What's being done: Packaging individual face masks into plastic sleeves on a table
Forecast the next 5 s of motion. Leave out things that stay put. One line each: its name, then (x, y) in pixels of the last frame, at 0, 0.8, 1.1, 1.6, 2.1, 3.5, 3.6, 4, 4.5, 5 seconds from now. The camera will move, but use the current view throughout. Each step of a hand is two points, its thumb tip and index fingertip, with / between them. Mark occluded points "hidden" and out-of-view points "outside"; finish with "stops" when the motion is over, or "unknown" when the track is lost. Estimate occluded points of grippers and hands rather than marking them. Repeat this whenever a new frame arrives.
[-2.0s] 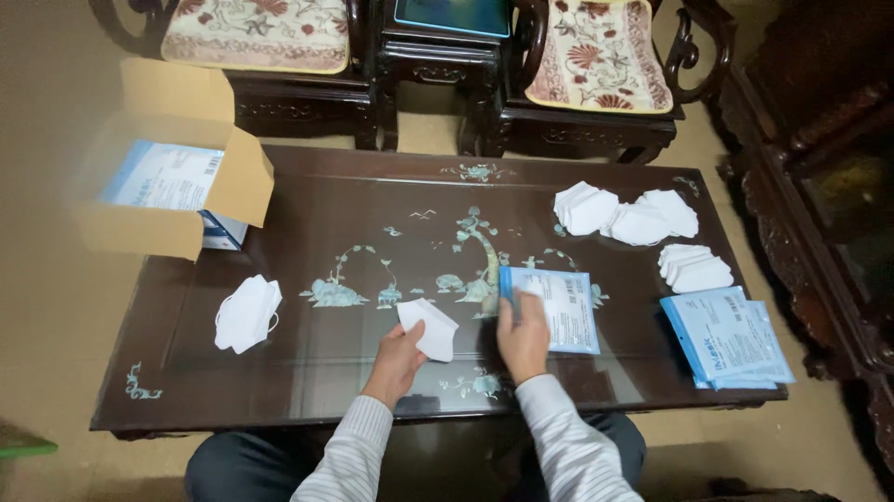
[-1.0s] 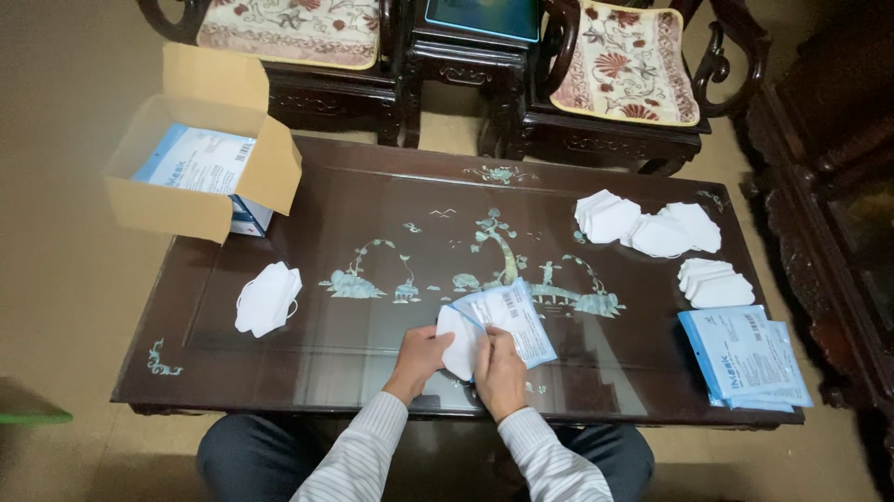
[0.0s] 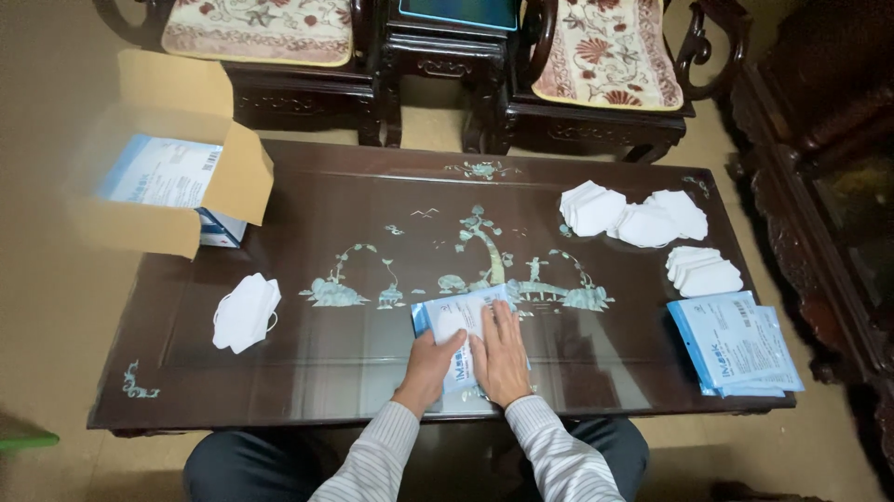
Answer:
blue and white plastic sleeve: (467, 342) (469, 341) (466, 341) (489, 328) (577, 311) stops
white folded face mask: (246, 312) (246, 312) (246, 312) (246, 312) (246, 312) (437, 312) (435, 308) (433, 308) (435, 332) (432, 328)
left hand: (474, 326)/(462, 331) (468, 330)/(455, 329) (452, 337)/(439, 347) (395, 330)/(393, 322) (343, 317)/(343, 309) (434, 320)/(431, 321) (434, 326)/(433, 328) (436, 332)/(434, 330) (398, 311)/(427, 312) (429, 321)/(425, 322)
right hand: (472, 338)/(484, 309) (468, 342)/(476, 312) (462, 343)/(471, 312) (476, 331)/(495, 301) (567, 313)/(578, 293) (447, 320)/(448, 323) (443, 321)/(444, 325) (446, 329)/(445, 329) (452, 326)/(455, 319) (530, 308)/(547, 295)

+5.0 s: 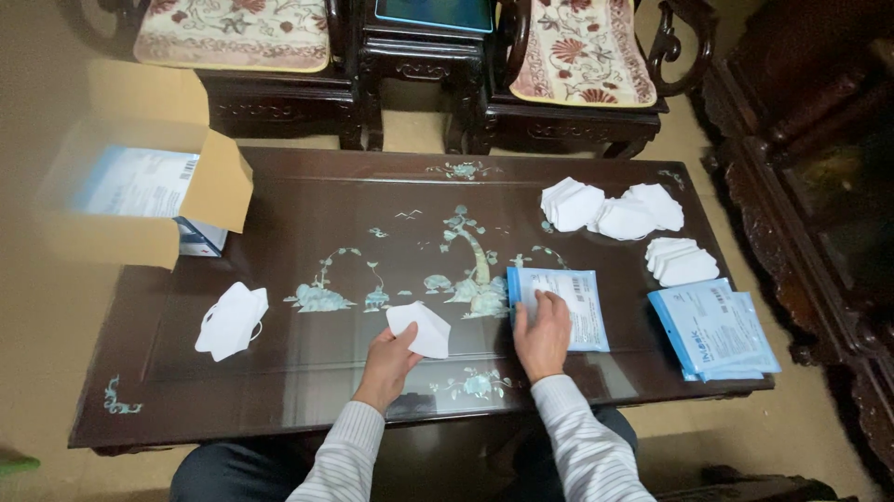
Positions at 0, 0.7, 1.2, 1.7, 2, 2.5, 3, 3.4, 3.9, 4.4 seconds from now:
blue and white plastic sleeve: (559, 310) (501, 316) (457, 333) (453, 335) (455, 333) (457, 336) (459, 336) (492, 320) (559, 313) (559, 314)
white folded face mask: (420, 329) (447, 345) (414, 341) hidden hidden hidden hidden hidden hidden hidden
left hand: (417, 322)/(414, 323) (446, 333)/(444, 332) (410, 323)/(423, 328) (447, 331)/(440, 337) (442, 332)/(429, 348) (441, 330)/(442, 333) (434, 332)/(433, 339) (383, 326)/(382, 318) (377, 324)/(382, 319) (246, 334)/(213, 334)
right hand: (516, 305)/(533, 292) (484, 330)/(486, 327) (449, 337)/(455, 320) (464, 331)/(475, 297) (460, 335)/(469, 301) (454, 340)/(459, 305) (449, 345)/(454, 308) (477, 326)/(487, 295) (550, 318)/(558, 292) (546, 314)/(558, 290)

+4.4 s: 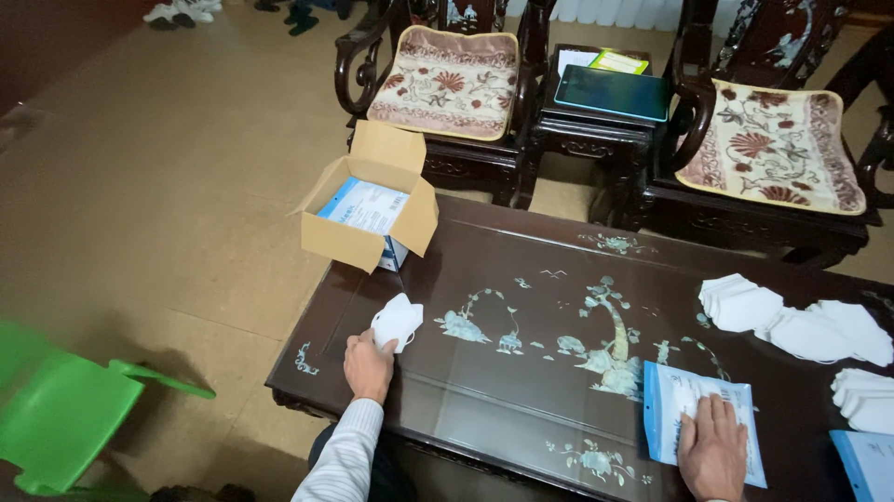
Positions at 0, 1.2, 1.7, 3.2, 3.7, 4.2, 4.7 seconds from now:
blue and white plastic sleeve: (701, 423) (702, 426) (702, 426) (703, 423) (648, 412) (579, 402) (575, 398)
white folded face mask: (397, 322) (550, 370) (549, 369) (545, 390) (578, 413) (541, 399) hidden
left hand: (396, 342)/(372, 335) (539, 378)/(540, 382) (542, 385)/(540, 386) (538, 382)/(538, 379) (567, 398)/(572, 400) (536, 379)/(550, 390) (587, 369)/(558, 378)
right hand: (686, 417)/(704, 396) (558, 380)/(559, 399) (552, 386)/(551, 391) (651, 415)/(678, 409) (628, 418)/(632, 416) (556, 408)/(565, 395) (577, 404)/(597, 375)

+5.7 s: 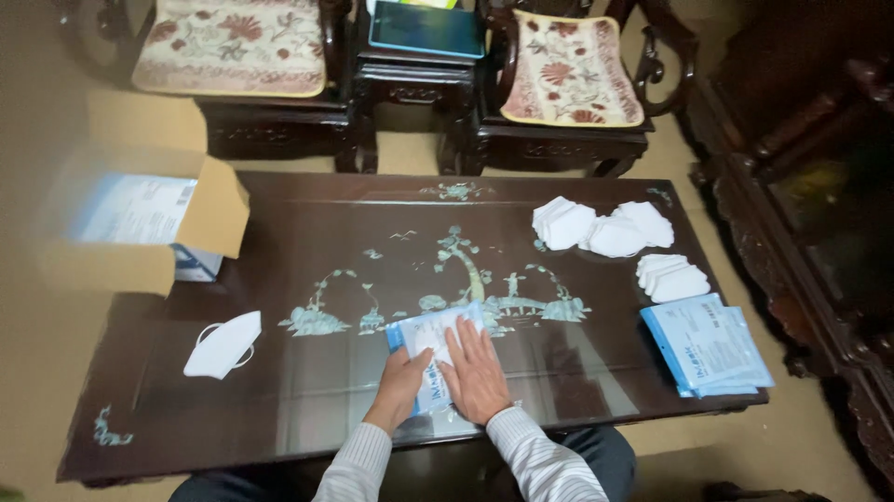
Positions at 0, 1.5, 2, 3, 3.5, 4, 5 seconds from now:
blue and white plastic sleeve: (440, 357) (549, 333) stops
white folded face mask: (223, 346) (236, 335) (236, 336) (419, 333) (416, 336) (419, 354) (420, 355)
left hand: (430, 349)/(434, 347) (232, 348)/(210, 338) (224, 353)/(215, 353) (413, 347)/(411, 348) (413, 358)/(414, 353) (386, 333)/(412, 331) (418, 351)/(412, 347)
right hand: (440, 365)/(447, 327) (540, 334)/(548, 308) (537, 335)/(551, 306) (429, 345)/(429, 349) (432, 354)/(429, 352) (436, 345)/(438, 341) (520, 332)/(528, 333)

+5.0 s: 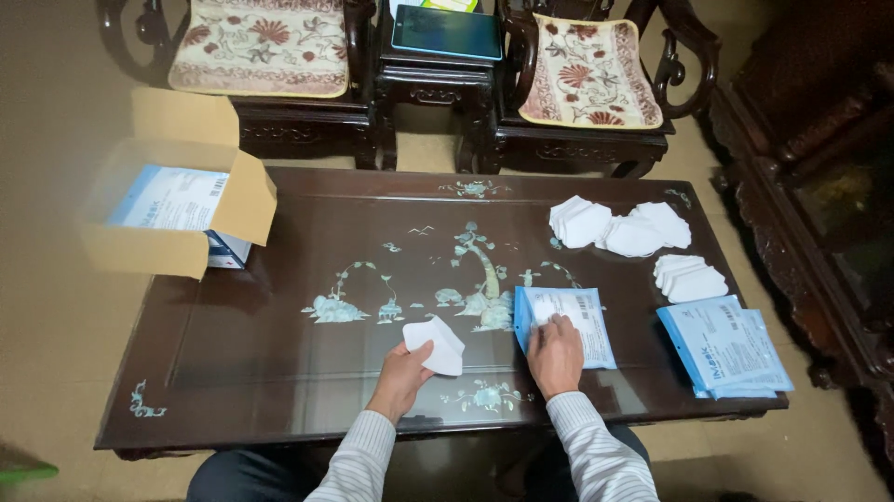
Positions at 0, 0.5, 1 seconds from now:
blue and white plastic sleeve: (564, 326) (506, 335) (475, 343)
white folded face mask: (436, 344) (457, 349) (430, 344)
left hand: (434, 341)/(428, 338) (448, 347)/(448, 349) (437, 344)/(443, 348)
right hand: (535, 328)/(543, 329) (488, 351)/(492, 348) (450, 359)/(458, 347)

